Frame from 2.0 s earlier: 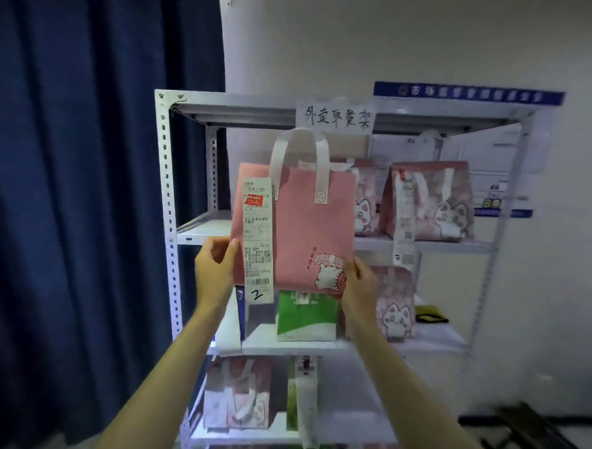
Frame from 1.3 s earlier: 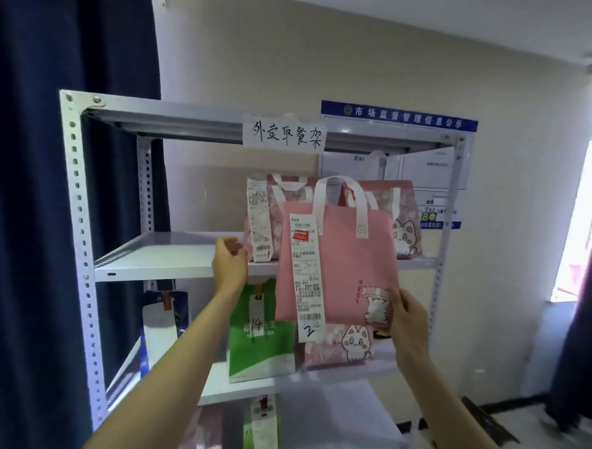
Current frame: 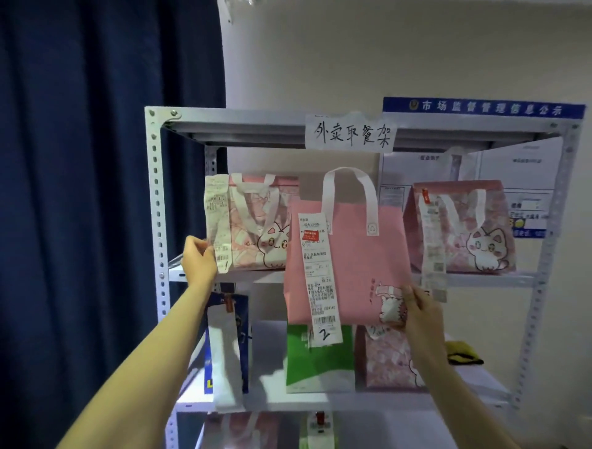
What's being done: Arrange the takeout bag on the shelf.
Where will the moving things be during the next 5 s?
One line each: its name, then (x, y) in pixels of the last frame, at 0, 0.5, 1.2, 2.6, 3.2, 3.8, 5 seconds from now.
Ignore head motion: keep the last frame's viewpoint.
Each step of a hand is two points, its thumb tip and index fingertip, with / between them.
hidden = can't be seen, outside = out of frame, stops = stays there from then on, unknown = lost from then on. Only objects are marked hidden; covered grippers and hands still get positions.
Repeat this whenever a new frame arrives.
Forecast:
plain pink bag with receipt marked 2: (348, 264) (341, 258) (359, 243) (344, 224) (342, 230) stops
pink patterned cat bag with long pale receipt: (254, 222) (237, 223) stops
left hand: (208, 249)/(206, 249) (190, 244)/(188, 245) (271, 244)/(274, 246) (307, 256)/(296, 240) (314, 359)/(321, 353) (364, 384)/(371, 378) (387, 413)/(395, 408)
right hand: (406, 285)/(393, 291) (396, 280)/(383, 289) (417, 265)/(404, 272) (393, 257)/(388, 252) (399, 356)/(389, 347) (445, 398)/(434, 387) (473, 420)/(460, 412)

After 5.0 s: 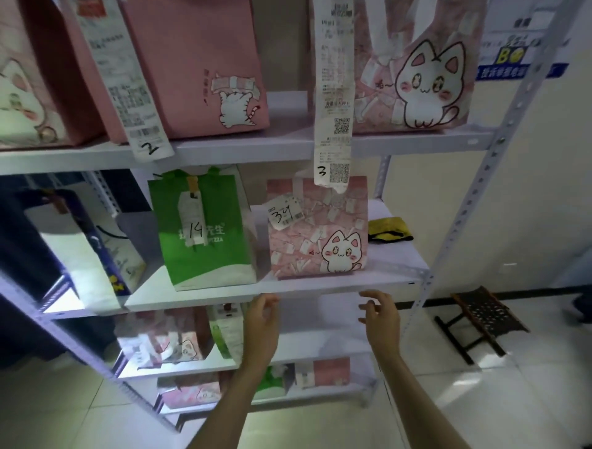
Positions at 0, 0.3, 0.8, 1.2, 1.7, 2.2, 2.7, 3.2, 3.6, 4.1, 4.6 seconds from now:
plain pink bag with receipt 366: (323, 372) (323, 372) (323, 372) (323, 372) (323, 372) (324, 365) (329, 388) (327, 409) (328, 382) (323, 356) (320, 341)
left hand: (275, 306)/(282, 302) (267, 368)/(272, 367) (290, 427)/(291, 428) (304, 427)/(306, 427) (303, 401)/(303, 395) (300, 384)/(300, 379) (302, 396)/(306, 393) (296, 417)/(297, 412) (294, 395)/(295, 388) (287, 367)/(286, 359) (291, 355)/(290, 350)
right hand: (373, 302)/(362, 295) (357, 372)/(347, 363) (383, 430)/(375, 424) (387, 423)/(379, 420) (358, 394)/(352, 392) (348, 384)/(345, 381) (356, 395)/(349, 393) (359, 411)/(353, 411) (362, 385)/(356, 385) (361, 363)/(354, 365) (351, 353)/(347, 354)

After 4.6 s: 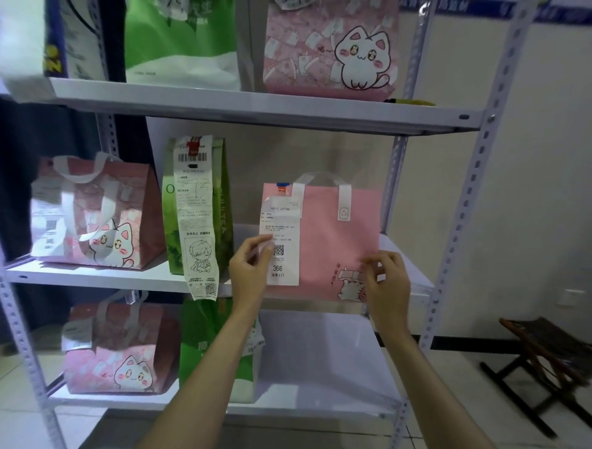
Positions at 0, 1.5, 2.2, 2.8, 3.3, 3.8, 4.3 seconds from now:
left hand: (272, 247)/(270, 238) (221, 256)/(166, 235) (231, 267)/(167, 246) (147, 252)/(136, 261) (133, 261)/(134, 270) (149, 254)/(141, 273) (221, 348)/(210, 364)
right hand: (368, 265)/(361, 262) (254, 313)/(245, 302) (246, 322)/(246, 314) (243, 325)/(244, 316) (244, 325)/(243, 316) (246, 327)/(243, 312) (265, 355)/(261, 340)

